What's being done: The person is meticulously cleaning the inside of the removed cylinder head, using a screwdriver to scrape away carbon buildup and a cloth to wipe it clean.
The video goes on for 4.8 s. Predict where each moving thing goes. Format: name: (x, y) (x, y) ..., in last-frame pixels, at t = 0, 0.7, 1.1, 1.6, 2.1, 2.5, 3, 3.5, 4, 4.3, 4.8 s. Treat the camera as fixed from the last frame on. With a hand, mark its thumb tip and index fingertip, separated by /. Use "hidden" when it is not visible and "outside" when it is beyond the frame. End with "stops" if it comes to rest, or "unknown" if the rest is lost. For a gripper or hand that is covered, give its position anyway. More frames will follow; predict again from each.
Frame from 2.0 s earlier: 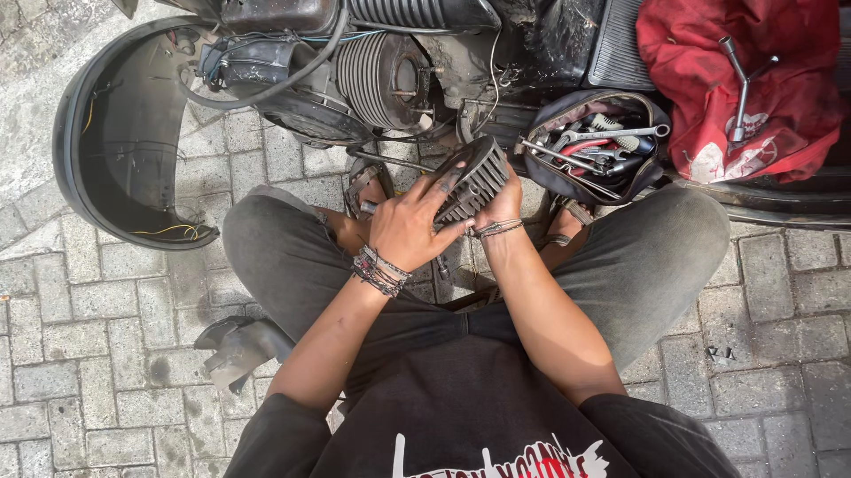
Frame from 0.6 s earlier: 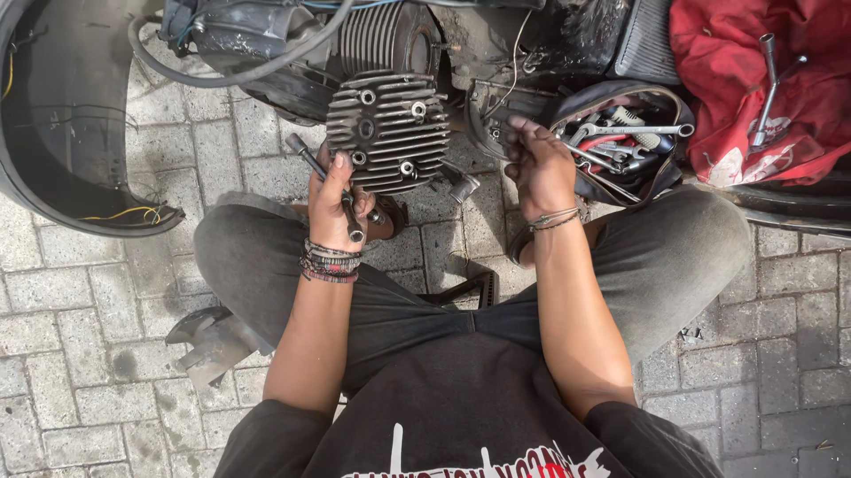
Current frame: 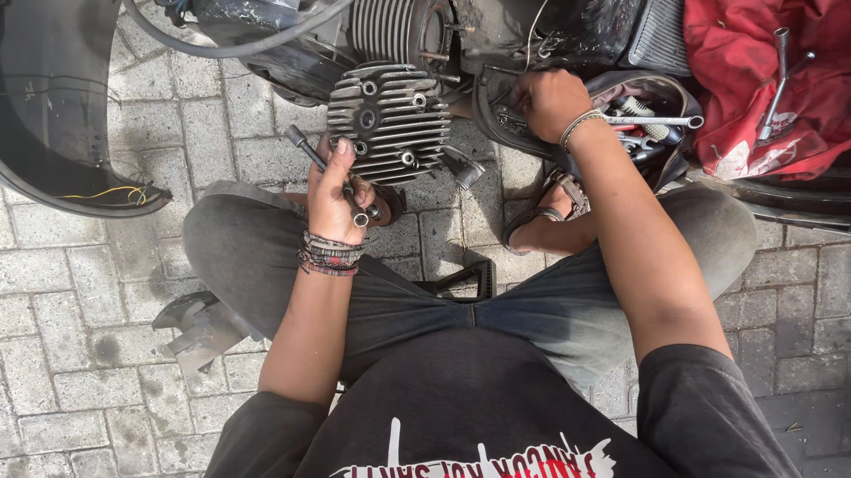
finned metal cylinder head: (387, 123) (388, 125) (370, 159) (356, 199) (354, 210) (352, 206) (345, 205) (348, 200) (356, 194) (374, 184) (385, 190)
dark Y-shaped socket wrench: (339, 183) (342, 190) (331, 227) (308, 220) (311, 228) (308, 225) (302, 226) (304, 220) (311, 215) (335, 201) (351, 194)
left hand: (347, 153)/(345, 146) (347, 157)/(345, 145) (340, 190)/(337, 173) (339, 211)/(328, 200) (343, 220)/(332, 217) (339, 213)/(330, 212) (334, 212)/(324, 213) (335, 209)/(324, 206) (344, 202)/(331, 198) (375, 195)/(354, 186) (388, 194)/(373, 183)
right hand: (531, 109)/(512, 111) (520, 141)/(511, 144) (455, 272)/(464, 270) (393, 253)/(399, 252) (404, 250)/(406, 249) (413, 231)/(411, 220) (412, 234)/(409, 227) (408, 256)/(407, 258) (408, 246)/(415, 248) (446, 255)/(440, 254) (530, 130)/(537, 117)

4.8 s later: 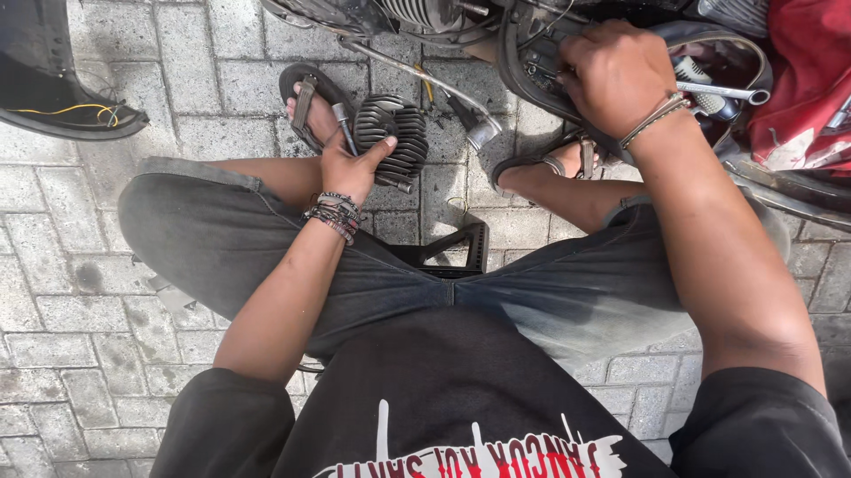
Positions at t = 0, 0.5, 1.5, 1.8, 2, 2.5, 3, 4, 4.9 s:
finned metal cylinder head: (390, 141) (393, 135) (393, 138) (393, 136) (393, 136) (384, 149) (411, 158) (453, 134) (452, 133)
dark Y-shaped socket wrench: (351, 142) (355, 139) (354, 143) (352, 139) (350, 139) (330, 172) (336, 163) (390, 145) (391, 147)
left hand: (393, 146)/(377, 132) (396, 146)/(380, 137) (394, 152)/(377, 142) (393, 148)/(378, 135) (393, 149)/(377, 134) (368, 167)/(358, 152) (356, 173)/(364, 157) (404, 144)/(415, 129) (402, 136)/(415, 124)
right hand: (565, 88)/(576, 72) (560, 87)/(558, 70) (586, 56)/(593, 36) (629, 29)/(616, 14) (621, 36)/(616, 17) (578, 92)/(580, 43) (480, 170)/(463, 172) (481, 182)/(487, 142) (481, 193)/(490, 130)

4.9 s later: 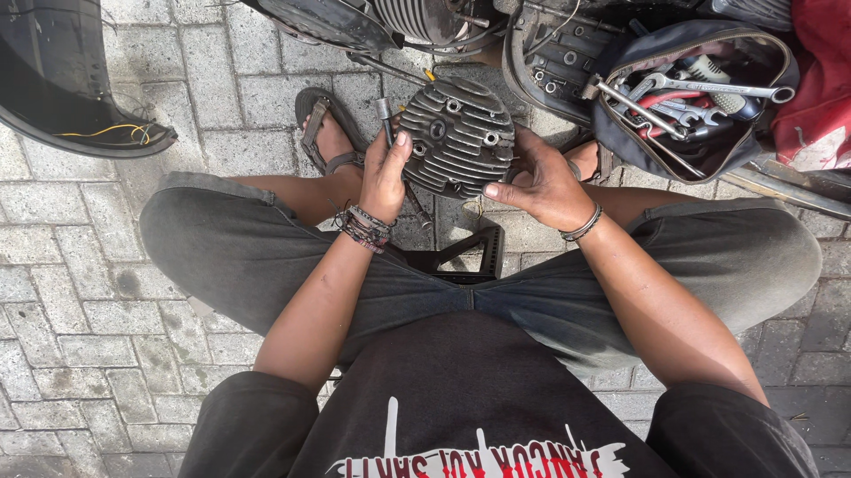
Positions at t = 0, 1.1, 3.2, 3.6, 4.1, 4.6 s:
finned metal cylinder head: (455, 137) (453, 152) (591, 96) (572, 98) (554, 113) (469, 165)
dark Y-shaped socket wrench: (395, 153) (403, 169) (424, 153) (442, 128) hidden hidden
left hand: (405, 142)/(419, 129) (429, 151)/(429, 147) (432, 172)/(418, 151) (448, 113)/(436, 112) (467, 125)/(460, 151) (398, 122)/(446, 95)
right hand: (484, 197)/(494, 133) (443, 207)/(493, 105) (674, 106)/(619, 60) (671, 78)/(581, 69) (663, 85)/(558, 76) (537, 120)/(459, 127)

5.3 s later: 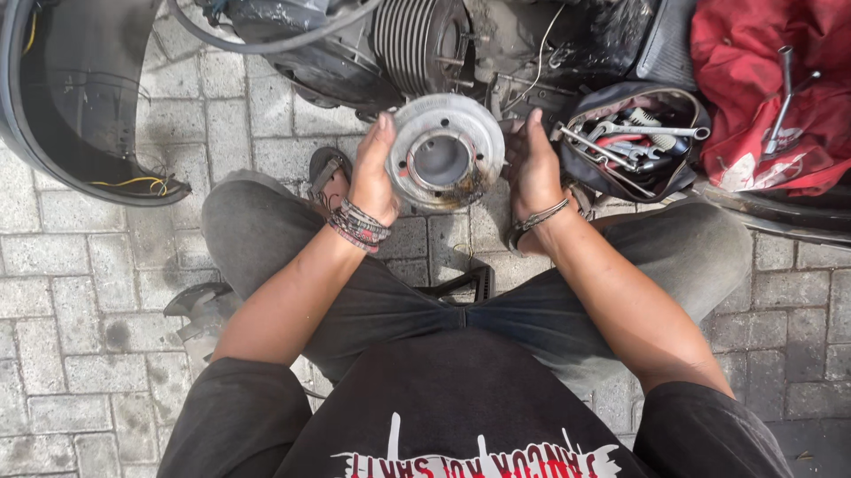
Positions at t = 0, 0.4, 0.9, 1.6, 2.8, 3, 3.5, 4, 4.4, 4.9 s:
finned metal cylinder head: (444, 153) (378, 127) (403, 147) (484, 202) (454, 176) (449, 178) (453, 139) (418, 146) (433, 145) (473, 142)
left hand: (386, 122)/(416, 118) (301, 117)/(343, 93) (337, 121)/(359, 107) (451, 171)/(456, 167) (416, 148)/(435, 155) (411, 147)/(431, 154) (409, 112)/(425, 113) (375, 105)/(388, 112) (386, 117)/(404, 121) (431, 111)/(447, 113)
right hand: (541, 123)/(502, 132) (572, 115)/(553, 123) (577, 158)/(563, 158) (577, 203)/(549, 195) (508, 145)/(506, 131) (491, 147)/(489, 139) (483, 210)/(486, 214) (520, 109)/(523, 105) (644, 96)/(649, 74) (698, 133)/(692, 118)

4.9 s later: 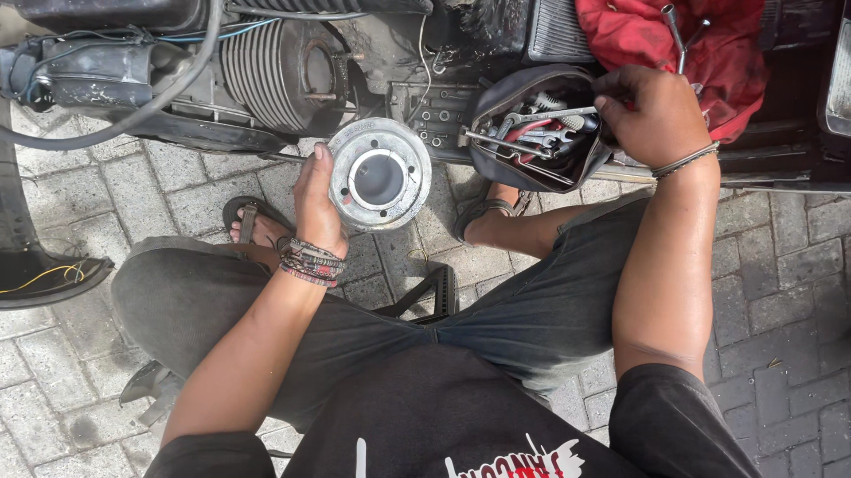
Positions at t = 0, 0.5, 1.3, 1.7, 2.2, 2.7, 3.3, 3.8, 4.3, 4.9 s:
finned metal cylinder head: (378, 174) (404, 156) (367, 167) (386, 166) (424, 147) stops
long chrome T-handle socket wrench: (505, 145) (505, 145) (505, 145) (505, 145) (516, 123) (511, 142) stops
left hand: (321, 156)/(343, 148) (343, 133)/(371, 131) (302, 146)/(327, 137) (326, 139)/(350, 136) (367, 121)/(393, 116) (365, 120)/(391, 115) (365, 121)/(394, 118) (363, 123)/(391, 118) (366, 124)/(394, 117) (369, 120)/(401, 117)
right hand: (606, 110)/(598, 94) (537, 125)/(551, 110) (536, 171)/(545, 156) (528, 179)/(529, 174) (550, 134)/(555, 130) (572, 142)/(570, 134) (589, 134)/(593, 128) (603, 114)/(607, 101) (574, 141)/(570, 138) (573, 148)/(549, 138)

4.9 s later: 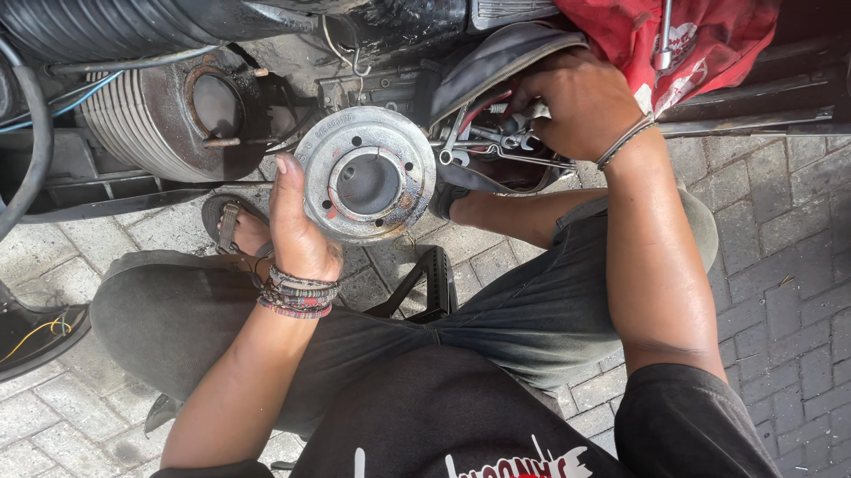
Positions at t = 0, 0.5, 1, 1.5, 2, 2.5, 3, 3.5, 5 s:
finned metal cylinder head: (364, 174) (364, 174) (367, 163) (359, 166) (358, 162) (334, 179) (309, 212) (316, 246) (326, 243)
left hand: (285, 166)/(327, 144) (282, 166)/(322, 140) (282, 155)/(328, 129) (274, 160)/(324, 132) (271, 159)/(316, 130) (246, 179)/(289, 148) (241, 227)/(260, 206) (263, 248)/(280, 239) (277, 239)/(291, 231)
right hand: (543, 129)/(513, 119) (509, 98)/(513, 83) (477, 113)/(459, 71) (538, 84)/(538, 56) (511, 115)/(511, 90) (481, 115)/(494, 106) (346, 231)/(355, 223) (340, 225)/(346, 223) (336, 243)/(345, 233)

